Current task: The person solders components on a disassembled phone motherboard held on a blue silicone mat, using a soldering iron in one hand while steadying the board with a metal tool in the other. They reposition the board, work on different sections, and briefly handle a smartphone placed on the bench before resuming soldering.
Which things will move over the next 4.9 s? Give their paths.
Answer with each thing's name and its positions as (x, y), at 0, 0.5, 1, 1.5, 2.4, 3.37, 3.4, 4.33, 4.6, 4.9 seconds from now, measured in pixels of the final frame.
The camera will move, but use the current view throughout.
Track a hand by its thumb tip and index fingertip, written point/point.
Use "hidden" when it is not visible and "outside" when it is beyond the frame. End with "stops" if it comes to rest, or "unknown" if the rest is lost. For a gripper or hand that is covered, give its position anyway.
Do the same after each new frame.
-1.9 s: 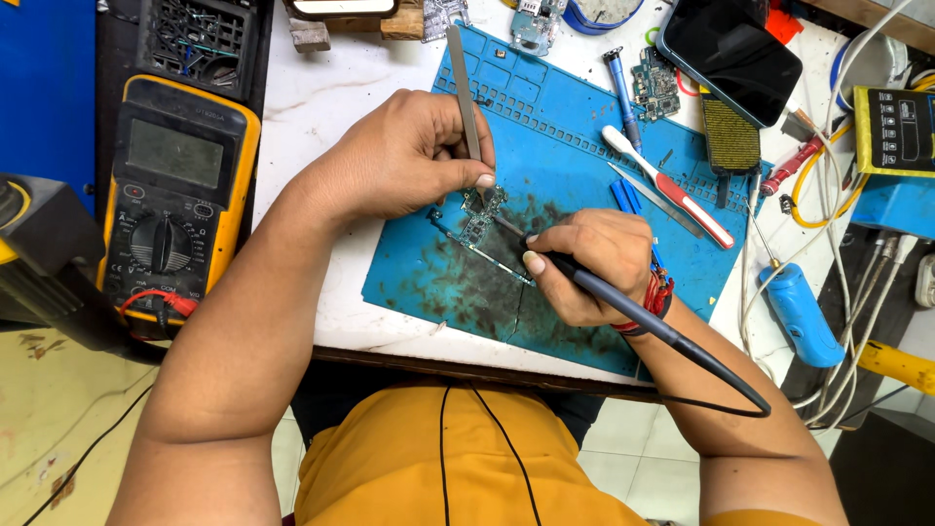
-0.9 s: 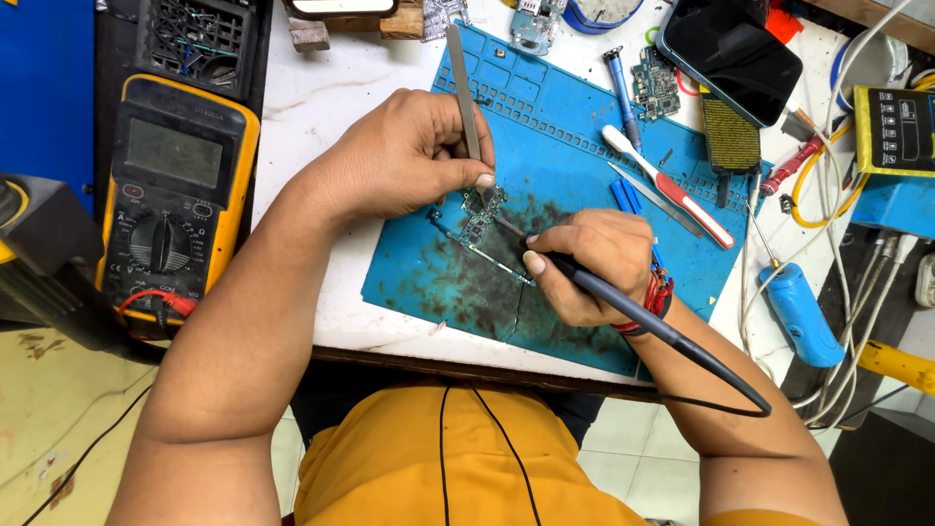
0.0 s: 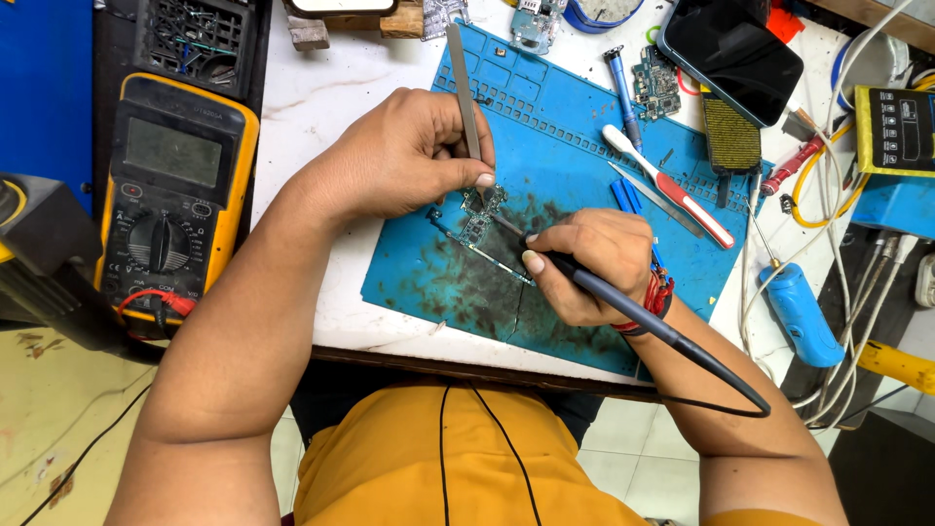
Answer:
dark grey soldering iron: (617, 298) (613, 297) (613, 295) (614, 295) (616, 297) (576, 252) (564, 256) (612, 254) (639, 275) (619, 287)
phone motherboard with long narrow arm: (475, 228) (475, 229) (475, 228) (475, 228) (474, 228) (474, 228) (474, 228) (492, 217) stops
right hand: (528, 251)/(539, 243) (528, 251)/(538, 243) (527, 250)/(537, 241) (527, 250)/(537, 242) (528, 251)/(539, 243) (515, 254)/(550, 193) (506, 269)/(544, 195) (564, 206)/(577, 173) (555, 231)/(571, 214) (533, 247)/(548, 239)

